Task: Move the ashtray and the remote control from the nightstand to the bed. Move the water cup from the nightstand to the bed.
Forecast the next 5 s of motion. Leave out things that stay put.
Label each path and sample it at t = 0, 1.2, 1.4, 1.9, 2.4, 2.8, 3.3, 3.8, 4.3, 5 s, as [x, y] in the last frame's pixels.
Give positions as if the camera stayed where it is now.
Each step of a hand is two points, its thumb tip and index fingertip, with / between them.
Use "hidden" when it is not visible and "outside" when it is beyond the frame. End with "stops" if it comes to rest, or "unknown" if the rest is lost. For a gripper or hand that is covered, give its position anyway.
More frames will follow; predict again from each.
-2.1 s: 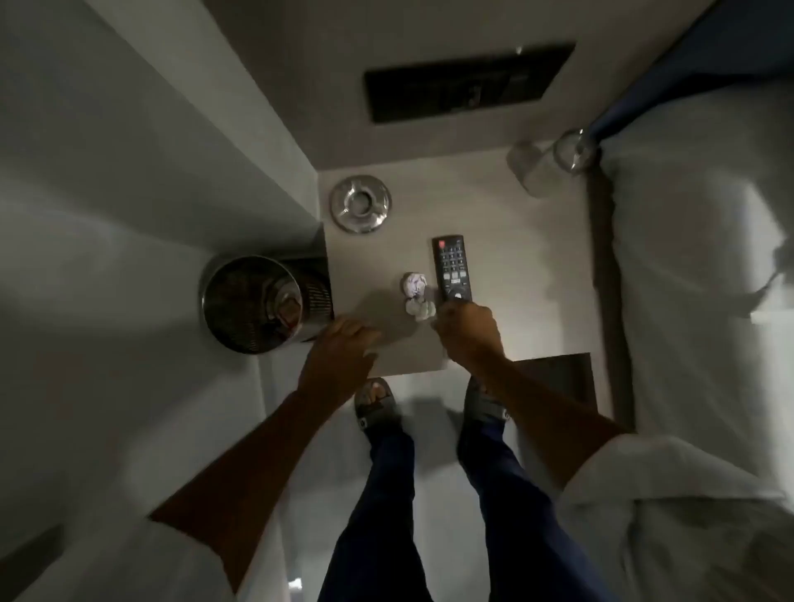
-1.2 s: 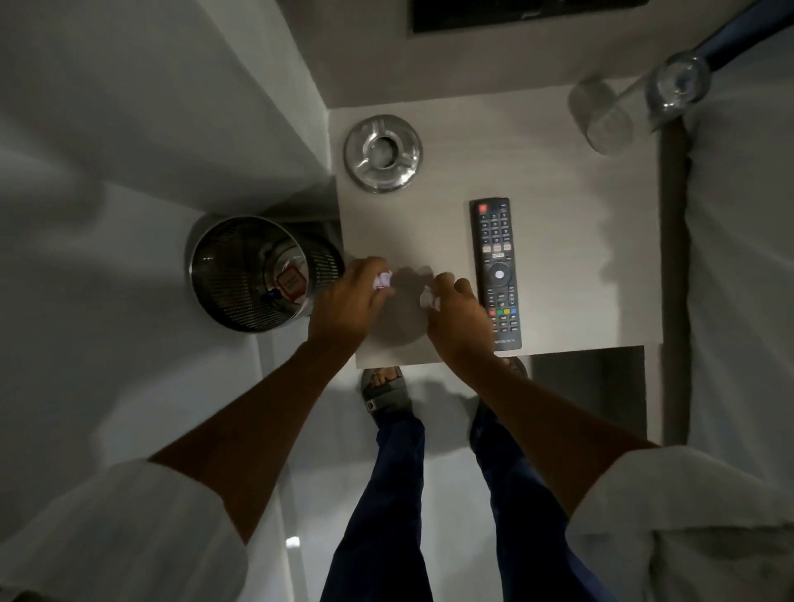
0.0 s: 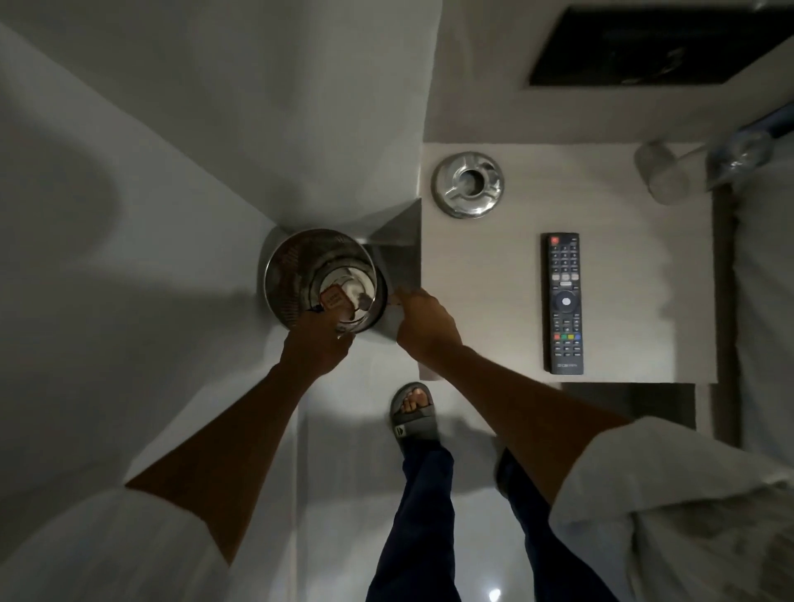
round steel ashtray: [468, 184] [488, 218] [507, 247] outside outside outside stops
black remote control: [564, 303] [586, 317] [617, 352] outside outside outside stops
clear glass cup: [707, 168] [707, 168] [707, 168] [707, 168] [707, 168] [707, 168] [704, 157] [723, 257] outside outside
left hand: [351, 333]/[346, 324] [509, 247]/[496, 211] [525, 282]/[509, 222] outside outside outside [748, 168]/[748, 105] [791, 255]/[771, 209] outside outside
right hand: [411, 325]/[394, 296] [592, 365]/[607, 320] [612, 402]/[639, 355] outside outside outside [793, 329]/outside outside outside outside

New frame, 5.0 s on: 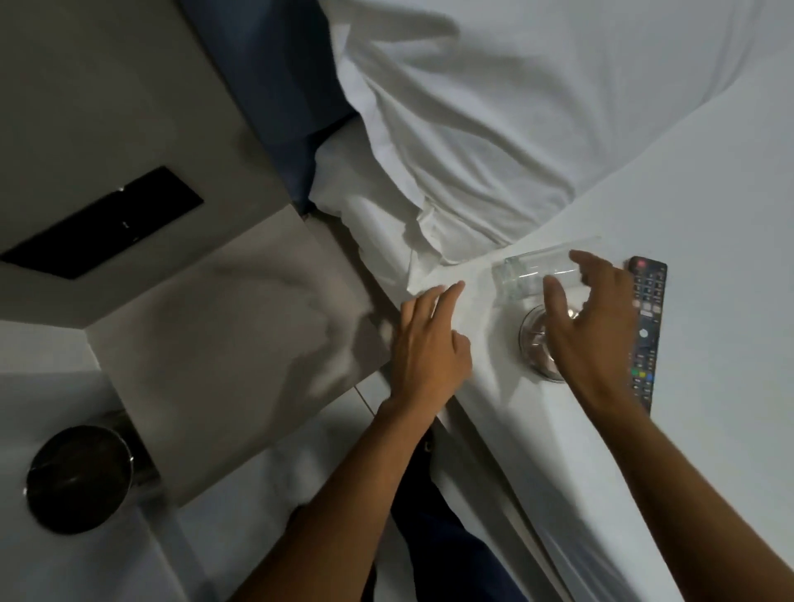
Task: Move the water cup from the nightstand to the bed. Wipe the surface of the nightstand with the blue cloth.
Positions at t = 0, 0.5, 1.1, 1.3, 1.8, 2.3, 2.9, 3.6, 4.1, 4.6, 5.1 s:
folded blue cloth: hidden outside outside outside outside [281, 446] [292, 370] [291, 338] [318, 374] [316, 312] [278, 309]
left hand: [453, 336]/[457, 284] outside/[140, 593] outside outside outside [250, 474]/[263, 455] [237, 417]/[234, 404] [210, 416]/[188, 393] [207, 417]/[187, 395] [207, 417]/[186, 394] [207, 417]/[178, 398]
right hand: [554, 279]/[572, 255] [161, 534]/[167, 544] outside outside outside [299, 429]/[283, 412] [289, 374]/[285, 347] [271, 361]/[283, 323] [304, 398]/[309, 359] [299, 328]/[314, 294] [264, 326]/[270, 292]

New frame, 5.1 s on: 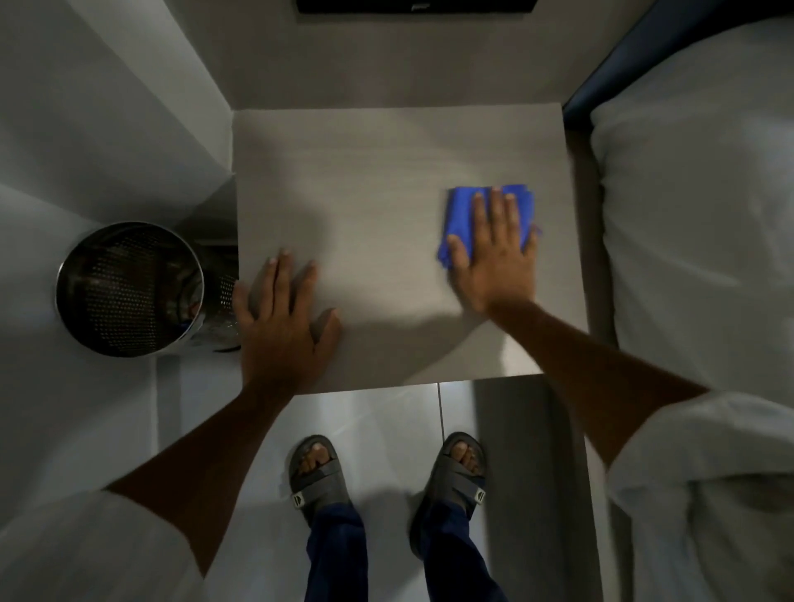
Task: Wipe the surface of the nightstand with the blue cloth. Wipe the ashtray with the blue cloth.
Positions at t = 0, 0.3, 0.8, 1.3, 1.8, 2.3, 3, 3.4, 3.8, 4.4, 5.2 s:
round steel ashtray: outside outside outside outside outside outside outside outside outside [780, 390] [406, 342]
folded blue cloth: [488, 226] [550, 164] [400, 134] [274, 215] [444, 328] [430, 359] [547, 468] outside outside outside [493, 394]
left hand: [330, 310]/[305, 265] [333, 312]/[307, 266] [329, 314]/[305, 269] [240, 346]/[204, 319] [280, 372]/[261, 332] [379, 369]/[359, 330] [521, 424]/[500, 399] outside outside outside [367, 341]/[374, 325]
right hand: [457, 238]/[483, 199] [517, 167]/[555, 139] [369, 146]/[402, 108] [252, 241]/[264, 189] [411, 345]/[438, 297] [408, 354]/[427, 315] [554, 466]/[550, 433] outside outside outside [460, 449]/[442, 350]

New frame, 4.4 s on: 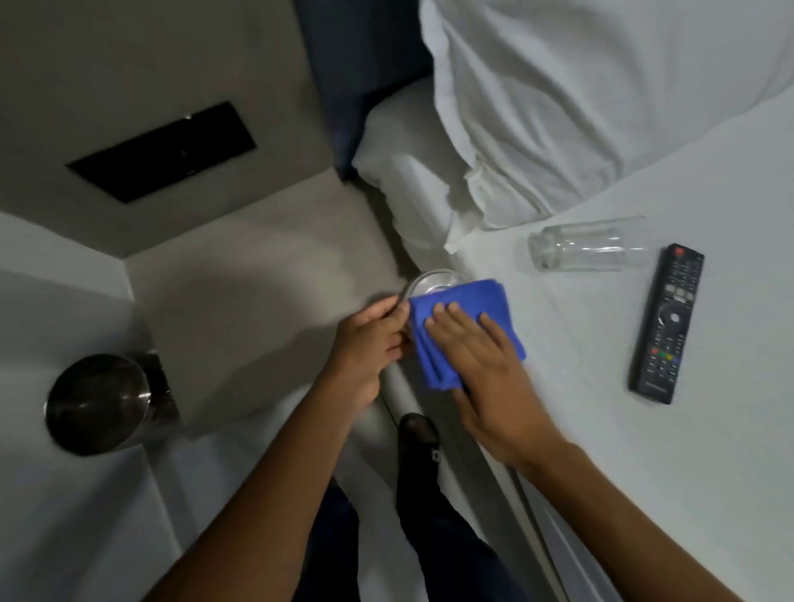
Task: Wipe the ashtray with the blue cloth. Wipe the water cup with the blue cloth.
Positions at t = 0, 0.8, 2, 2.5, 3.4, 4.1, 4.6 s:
round steel ashtray: [437, 298] [246, 356] [167, 278] stops
clear glass cup: [592, 246] [592, 246] [592, 246] [592, 246] [579, 245] [292, 297] [231, 357]
folded blue cloth: [466, 331] [265, 361] [243, 335] [323, 333] [648, 354] [330, 342] [225, 333]
left hand: [412, 305]/[417, 296] [199, 363]/[208, 354] [183, 321]/[167, 287] [307, 326]/[309, 307] [609, 270]/[583, 210] [288, 285]/[306, 288] [202, 364]/[225, 343]
right hand: [449, 376]/[431, 323] [265, 397]/[235, 352] [255, 340]/[244, 311] [354, 315]/[342, 312] [651, 347]/[673, 335] [325, 337]/[326, 304] [232, 315]/[209, 299]

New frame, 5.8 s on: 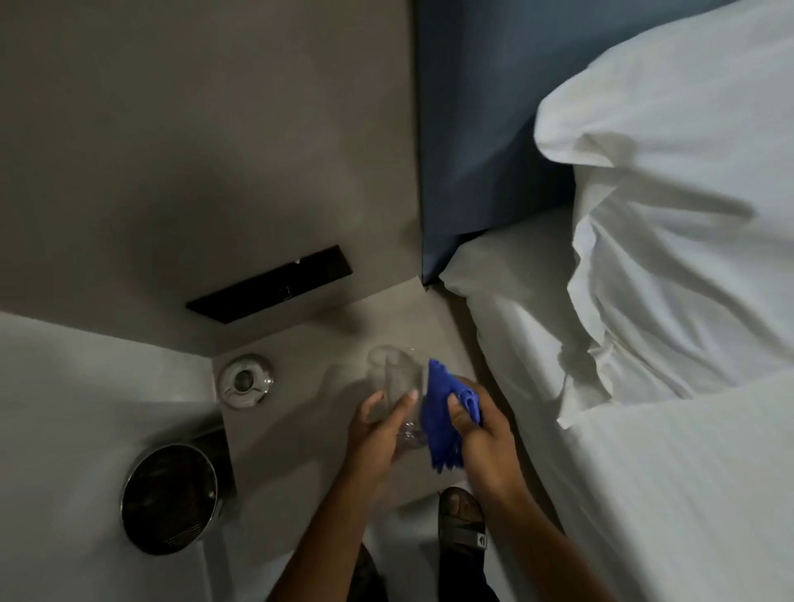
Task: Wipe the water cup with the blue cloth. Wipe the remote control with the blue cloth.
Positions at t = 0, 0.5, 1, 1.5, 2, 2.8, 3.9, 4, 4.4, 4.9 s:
black remote control: outside outside outside outside outside [587, 502] [308, 510] [312, 513] [308, 457] [340, 439]
clear glass cup: [398, 395] [392, 322] [389, 303] stops
folded blue cloth: [447, 415] [486, 439] [514, 445] [630, 509] outside [698, 475] [298, 450] [295, 453] [321, 541] [438, 518]
left hand: [416, 396]/[390, 389] [398, 335]/[390, 310] [409, 323]/[386, 280] [606, 505]/[581, 478] outside [600, 518]/[623, 523] [285, 514]/[307, 495] [287, 511]/[311, 488] [299, 478]/[313, 463] [360, 450]/[340, 450]
right hand: [451, 400]/[445, 379] [492, 419]/[487, 407] [523, 422]/[524, 415] [635, 495]/[649, 476] outside [695, 526]/[690, 451] [316, 486]/[298, 430] [302, 496]/[279, 443] [330, 578]/[312, 532] [449, 518]/[425, 490]

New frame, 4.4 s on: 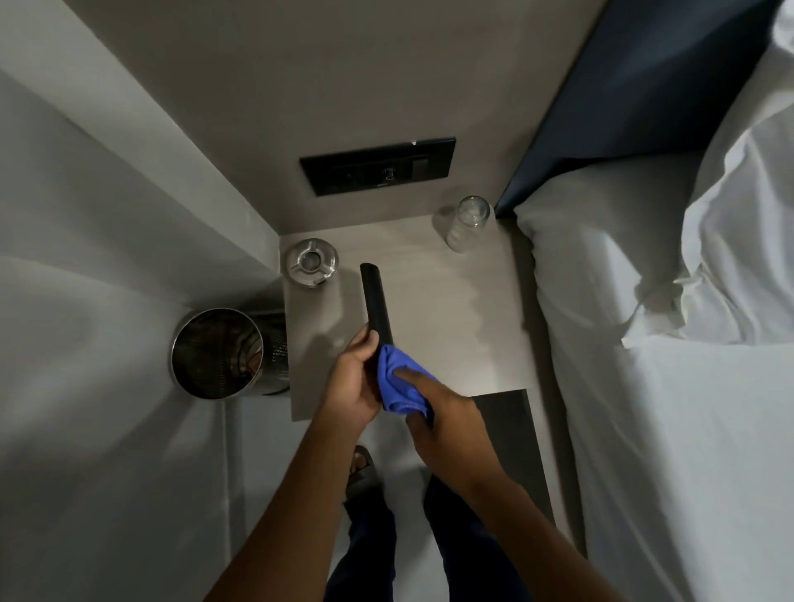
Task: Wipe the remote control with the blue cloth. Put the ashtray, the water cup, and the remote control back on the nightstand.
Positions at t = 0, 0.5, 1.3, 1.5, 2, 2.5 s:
black remote control: [378, 329] [394, 332] [405, 338] stops
folded blue cloth: [403, 381] [499, 393] [351, 490] outside outside outside
left hand: [378, 337]/[386, 332] [413, 342]/[393, 340] [262, 534]/[320, 511] outside outside outside
right hand: [408, 410]/[395, 373] [508, 396]/[491, 370] [384, 472]/[382, 471] outside outside outside

